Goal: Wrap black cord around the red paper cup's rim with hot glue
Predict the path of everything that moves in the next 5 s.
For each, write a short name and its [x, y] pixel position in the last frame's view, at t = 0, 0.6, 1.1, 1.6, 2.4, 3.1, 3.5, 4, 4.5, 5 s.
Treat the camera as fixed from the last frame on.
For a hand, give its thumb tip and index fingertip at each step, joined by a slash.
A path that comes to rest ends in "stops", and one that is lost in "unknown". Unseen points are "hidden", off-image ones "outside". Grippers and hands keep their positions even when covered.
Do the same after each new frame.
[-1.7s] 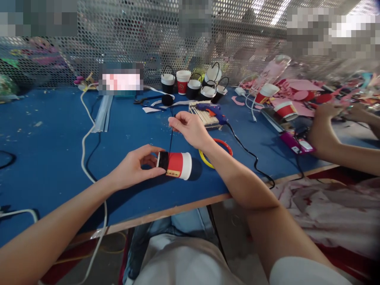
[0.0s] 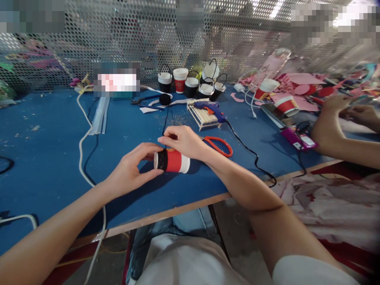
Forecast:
red paper cup wrapped with black cord: [172, 162] [174, 164] [170, 161] [168, 156] [167, 153] stops
blue hot glue gun: [212, 110] [212, 110] [212, 108] [212, 106] [192, 126] [190, 136] [190, 138] [189, 141] [189, 143] [190, 139]
black cord: [164, 133] [161, 131] [164, 123] stops
left hand: [161, 170]/[165, 151] [160, 172]/[168, 152] [160, 171]/[162, 151] [156, 166]/[160, 147] [156, 161]/[158, 146] [156, 160]/[157, 144] [155, 159]/[156, 141] [156, 157]/[154, 141] stops
right hand: [157, 138]/[167, 144] [153, 137]/[162, 142] [196, 99]/[198, 109] [214, 113]/[219, 108] [188, 141]/[189, 139] [187, 147]/[196, 150] [187, 149]/[194, 150] stops

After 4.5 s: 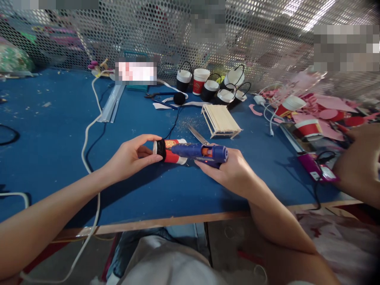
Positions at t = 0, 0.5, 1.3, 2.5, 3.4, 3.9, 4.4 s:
red paper cup wrapped with black cord: [170, 152] [170, 151] [167, 148] [171, 150] [171, 150] [171, 150] [176, 165]
blue hot glue gun: [202, 153] [203, 149] [235, 108] [231, 122] stops
black cord: [176, 122] [176, 122] [176, 122] [176, 122] [176, 122] [176, 122] [175, 133]
left hand: [162, 157]/[162, 141] [161, 157]/[160, 141] [157, 148]/[155, 143] unknown
right hand: [198, 161]/[206, 164] [198, 159]/[203, 161] [226, 113]/[229, 124] unknown

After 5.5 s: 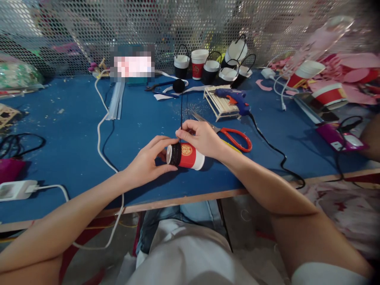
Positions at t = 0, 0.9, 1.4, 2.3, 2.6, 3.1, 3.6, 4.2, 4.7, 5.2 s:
red paper cup wrapped with black cord: [186, 156] [186, 156] [186, 155] [186, 155] [188, 156] [184, 155] [182, 152] [180, 148] [176, 143] [175, 143]
blue hot glue gun: [235, 98] [235, 98] [235, 98] [235, 98] [235, 98] [235, 98] [232, 95] [241, 80] [212, 122] [204, 133]
black cord: [181, 123] [180, 124] [180, 123] [179, 122] [180, 121] [173, 114] stops
left hand: [177, 169]/[179, 142] [177, 166]/[175, 142] [178, 166]/[176, 142] [179, 164]/[176, 145] [178, 166]/[185, 142] [176, 165]/[178, 143] [175, 160]/[176, 140] [170, 157]/[172, 137] [165, 149]/[167, 130] [165, 146]/[166, 127]
right hand: [175, 132]/[183, 138] [176, 135]/[182, 141] [177, 135]/[182, 142] [175, 135]/[180, 140] [176, 127]/[182, 133] [202, 105]/[204, 112] [232, 100]/[233, 99] [231, 101]/[235, 97] [202, 136]/[206, 137] [198, 141]/[203, 144]

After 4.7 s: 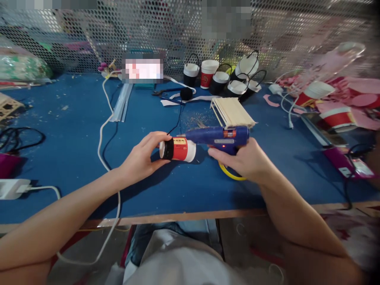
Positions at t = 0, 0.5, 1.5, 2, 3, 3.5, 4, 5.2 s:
blue hot glue gun: [221, 138] [210, 147] [209, 157] [210, 155] [214, 148] [213, 146] [213, 146] [213, 156]
right hand: [208, 150]/[213, 152] [204, 155]/[209, 159] [206, 163]/[210, 164] [206, 163]/[211, 164] [210, 156]/[212, 159] [210, 154]/[212, 159] [211, 155]/[213, 160] [207, 164]/[210, 163]

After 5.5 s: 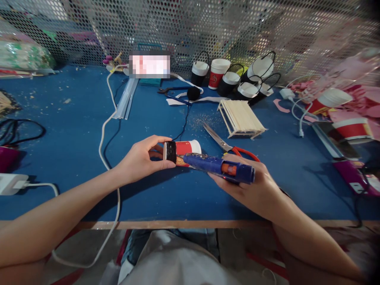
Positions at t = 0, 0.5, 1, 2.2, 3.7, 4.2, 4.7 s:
red paper cup wrapped with black cord: [182, 153] [182, 153] [183, 158] [185, 161] [193, 173] stops
blue hot glue gun: [223, 167] [224, 166] [223, 158] [249, 111] [256, 117] stops
black cord: [186, 122] [186, 122] [186, 122] [186, 122] [192, 139] [189, 136] [186, 136]
left hand: [175, 165]/[172, 142] [175, 166]/[173, 141] [174, 169]/[178, 144] [174, 171]/[179, 147] [182, 187]/[185, 159] [181, 185]/[187, 160] [179, 183]/[187, 161]
right hand: [214, 173]/[223, 178] [214, 174]/[221, 175] [216, 165]/[218, 169] [243, 109]/[246, 113] [188, 123]/[197, 135] [181, 133]/[190, 142] [179, 143]/[189, 150]

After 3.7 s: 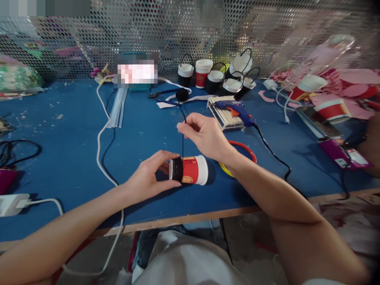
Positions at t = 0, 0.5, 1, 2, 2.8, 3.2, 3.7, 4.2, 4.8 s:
red paper cup wrapped with black cord: [189, 170] [189, 169] [189, 171] [188, 170] [190, 172] [187, 166] [183, 162] [179, 154] [177, 151]
blue hot glue gun: [236, 110] [236, 110] [236, 110] [236, 110] [236, 110] [236, 110] [235, 108] [223, 120] [213, 143]
black cord: [183, 138] [181, 136] [178, 136] [178, 136] [173, 135] [172, 119] stops
left hand: [180, 184]/[180, 158] [179, 183]/[182, 159] [178, 181]/[182, 159] [178, 180]/[179, 157] [179, 182]/[184, 159] [176, 177]/[178, 155] [174, 173]/[175, 150] [168, 164]/[171, 147] [168, 162]/[171, 145]
right hand: [177, 124]/[188, 134] [174, 134]/[183, 142] [173, 144]/[184, 149] [173, 145]/[184, 150] [166, 142]/[177, 148] [235, 82]/[223, 101] [237, 116]/[242, 111] [216, 135]/[217, 132] [205, 153]/[213, 157]

